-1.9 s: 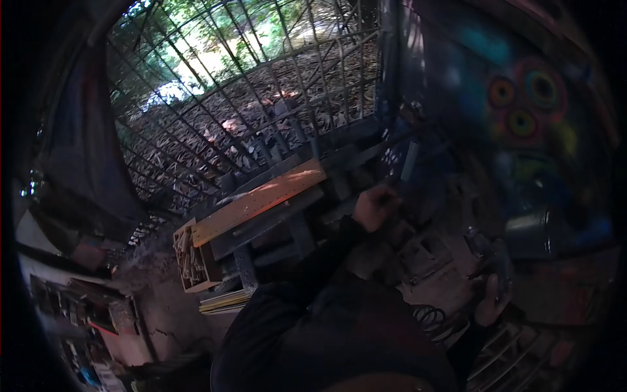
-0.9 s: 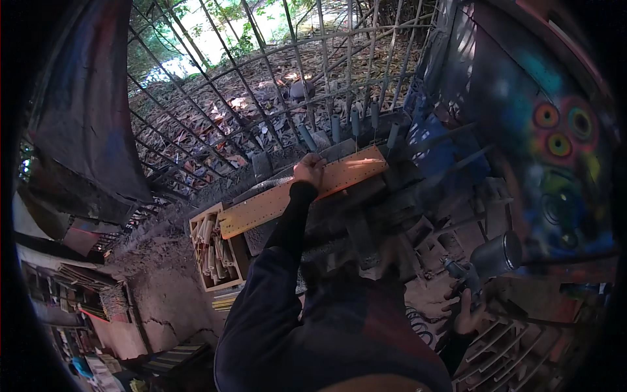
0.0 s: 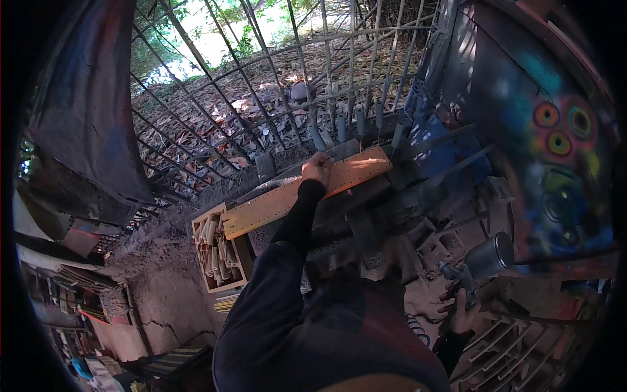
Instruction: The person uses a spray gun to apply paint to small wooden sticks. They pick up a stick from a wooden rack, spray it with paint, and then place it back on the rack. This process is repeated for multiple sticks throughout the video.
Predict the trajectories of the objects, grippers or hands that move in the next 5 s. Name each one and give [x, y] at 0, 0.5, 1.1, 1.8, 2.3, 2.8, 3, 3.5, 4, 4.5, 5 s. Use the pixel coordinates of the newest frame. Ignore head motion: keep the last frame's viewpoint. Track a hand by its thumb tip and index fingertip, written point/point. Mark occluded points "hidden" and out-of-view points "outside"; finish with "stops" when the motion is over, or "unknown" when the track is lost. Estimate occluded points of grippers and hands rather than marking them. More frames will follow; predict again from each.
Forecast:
metal spray gun with paint cup: [473, 268] [470, 265] [465, 260] [466, 258] [465, 259] [465, 264] [464, 264] [462, 262] [454, 248] [427, 238] [442, 244]
small wooden stick on a pin: [316, 138] [327, 144] [327, 142] [328, 142] stops
left hand: [331, 161]/[328, 162] [334, 163]/[328, 163] [334, 165]/[329, 165] [334, 165]/[329, 164] [342, 161]/[335, 156] [342, 158]/[340, 159] [341, 159]/[339, 160] [341, 161]/[340, 158] [284, 186]/[276, 179] [212, 243]/[209, 247] [213, 248]/[212, 251]
right hand: [463, 289]/[461, 282] [460, 286]/[460, 274] [457, 281]/[457, 268] [456, 279]/[456, 267] [455, 282]/[455, 269] [455, 285]/[456, 272] [454, 285]/[454, 273] [453, 284]/[453, 271] [444, 272]/[447, 258] [424, 262]/[428, 251] [434, 272]/[436, 258]

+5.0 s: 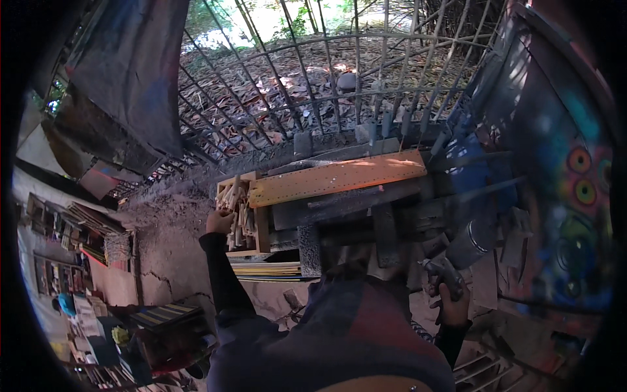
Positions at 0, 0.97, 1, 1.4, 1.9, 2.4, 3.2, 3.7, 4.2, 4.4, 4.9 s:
metal spray gun with paint cup: [457, 261] [545, 296] [546, 297] [548, 293] [554, 291] [581, 299] [581, 297] [581, 293] [576, 282] [569, 281] [573, 286]
small wooden stick on a pin: [231, 194] [519, 187] [520, 187] [524, 187] [530, 183] [516, 185] [521, 179] [524, 157] [528, 167] stops
left hand: [235, 212]/[233, 215] [500, 219]/[499, 220] [501, 220]/[499, 221] [504, 219]/[501, 219] [505, 219]/[505, 217] [493, 188]/[494, 187] [496, 172]/[500, 173] [495, 182]/[497, 177] [494, 197]/[496, 193] stops
right hand: [442, 285]/[447, 273] [523, 312]/[534, 296] [523, 312]/[534, 296] [524, 310]/[535, 293] [531, 309]/[541, 292] [571, 320]/[573, 296] [570, 316]/[572, 294] [565, 306]/[572, 286] [553, 295]/[566, 279] [545, 297]/[559, 281] [549, 300]/[564, 283]

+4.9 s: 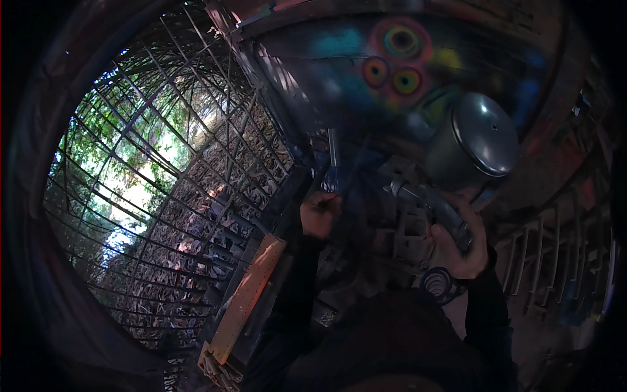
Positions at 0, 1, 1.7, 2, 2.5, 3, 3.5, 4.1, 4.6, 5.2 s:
metal spray gun with paint cup: [451, 181] [455, 185] [466, 188] [469, 195] [483, 199] [490, 198] [472, 211] [430, 239] [398, 271] [400, 274]
small wooden stick on a pin: [333, 147] [334, 146] [334, 146] [338, 146] [347, 152] [355, 153] [333, 160] [220, 283] [203, 275] [209, 274]
left hand: [336, 200]/[337, 197] [336, 201]/[337, 197] [333, 200]/[338, 198] [333, 201]/[340, 199] [341, 209]/[351, 206] [352, 209]/[353, 205] [349, 211]/[347, 209] [266, 284]/[267, 286] [238, 280]/[240, 283] [239, 279]/[239, 282]
right hand: [437, 229]/[436, 197] [447, 231]/[447, 199] [455, 234]/[454, 200] [460, 239]/[458, 206] [475, 239]/[471, 207] [484, 242]/[477, 206] [465, 253]/[462, 221] [427, 263]/[427, 252] [398, 295]/[395, 288] [399, 299]/[396, 290]

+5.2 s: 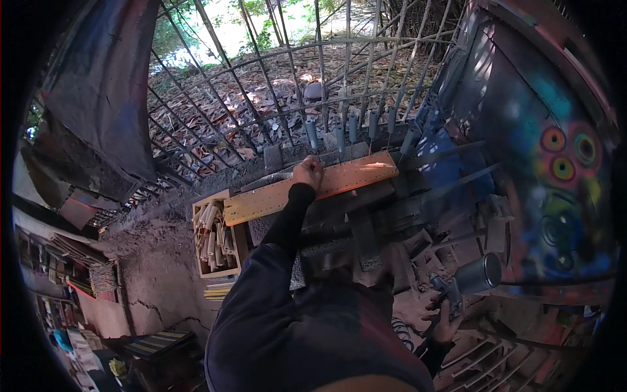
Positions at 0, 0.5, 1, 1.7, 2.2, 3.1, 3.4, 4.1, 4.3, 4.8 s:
metal spray gun with paint cup: [463, 282] [458, 278] [454, 276] [454, 277] [451, 275] [446, 266] [443, 258] [424, 251] [428, 253] [447, 257]
small wooden stick on a pin: [312, 135] [313, 140] [316, 142] [311, 135] [322, 139] [329, 138] stops
left hand: [321, 164]/[318, 166] [324, 166]/[318, 168] [323, 166]/[317, 167] [328, 160]/[321, 163] [330, 164]/[324, 165] [329, 163]/[323, 158] [261, 183]/[259, 184] [192, 231]/[191, 232] [191, 231]/[190, 233] [172, 234]/[174, 236]
right hand: [446, 301]/[447, 292] [442, 296]/[445, 285] [439, 294]/[441, 283] [440, 294]/[440, 284] [436, 293]/[438, 282] [433, 285]/[439, 274] [432, 278]/[435, 268] [414, 273]/[414, 263] [416, 275]/[416, 267] [434, 280]/[437, 266]

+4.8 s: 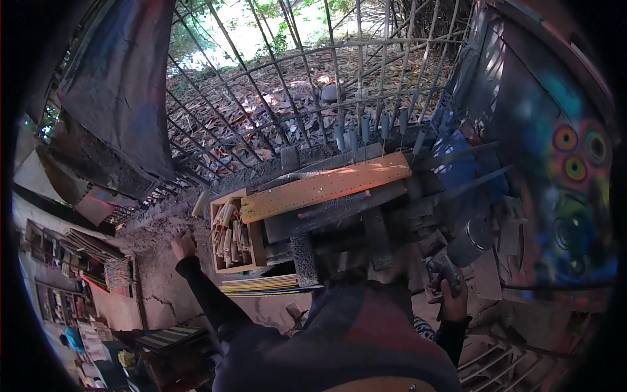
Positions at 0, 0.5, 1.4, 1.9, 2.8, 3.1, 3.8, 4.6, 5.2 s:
metal spray gun with paint cup: [458, 258] [519, 263] [546, 275] [569, 273] [583, 273] [585, 271] [563, 259] [579, 264] [570, 271]
small wooden stick on a pin: [200, 204] [451, 176] [511, 175] [507, 174] [512, 165] [514, 163] stops
left hand: [189, 230]/[192, 232] [436, 217]/[442, 211] [494, 203]/[492, 201] [484, 192]/[485, 191] [489, 157]/[491, 158] [489, 160]/[489, 161] [490, 186]/[488, 181] stops
right hand: [444, 281]/[448, 266] [503, 285]/[508, 267] [521, 295]/[533, 275] [554, 300]/[557, 276] [571, 294]/[571, 274] [569, 291]/[572, 271] [544, 279]/[553, 261] [556, 284]/[565, 266] [553, 292]/[562, 272]

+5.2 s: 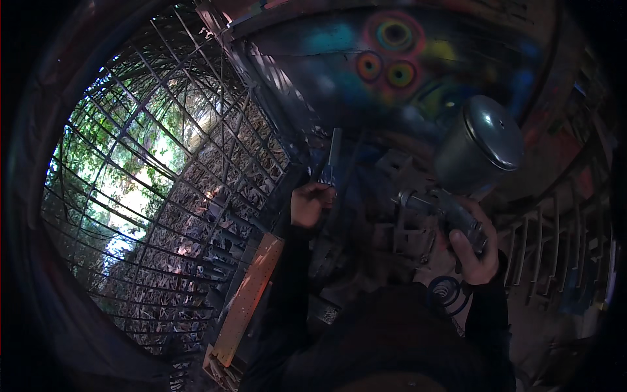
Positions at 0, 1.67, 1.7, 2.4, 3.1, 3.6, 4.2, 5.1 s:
metal spray gun with paint cup: [458, 186] [440, 209] [437, 210] [401, 225] [386, 229] [384, 229] [381, 232] [377, 237]
small wooden stick on a pin: [335, 147] [284, 239] [277, 252] [216, 288] [226, 283] stops
left hand: [331, 190]/[331, 190] [318, 256]/[317, 251] [307, 264]/[306, 260] [237, 292]/[238, 293] [244, 291]/[241, 291] [244, 292]/[242, 293] [242, 292]/[241, 293] [232, 303]/[231, 303]
right hand: [454, 230]/[450, 197] [437, 245]/[435, 231] [435, 244]/[435, 229] [404, 258]/[400, 239] [391, 261]/[384, 244] [389, 261]/[382, 244] [387, 264]/[382, 245] [385, 271]/[379, 248]

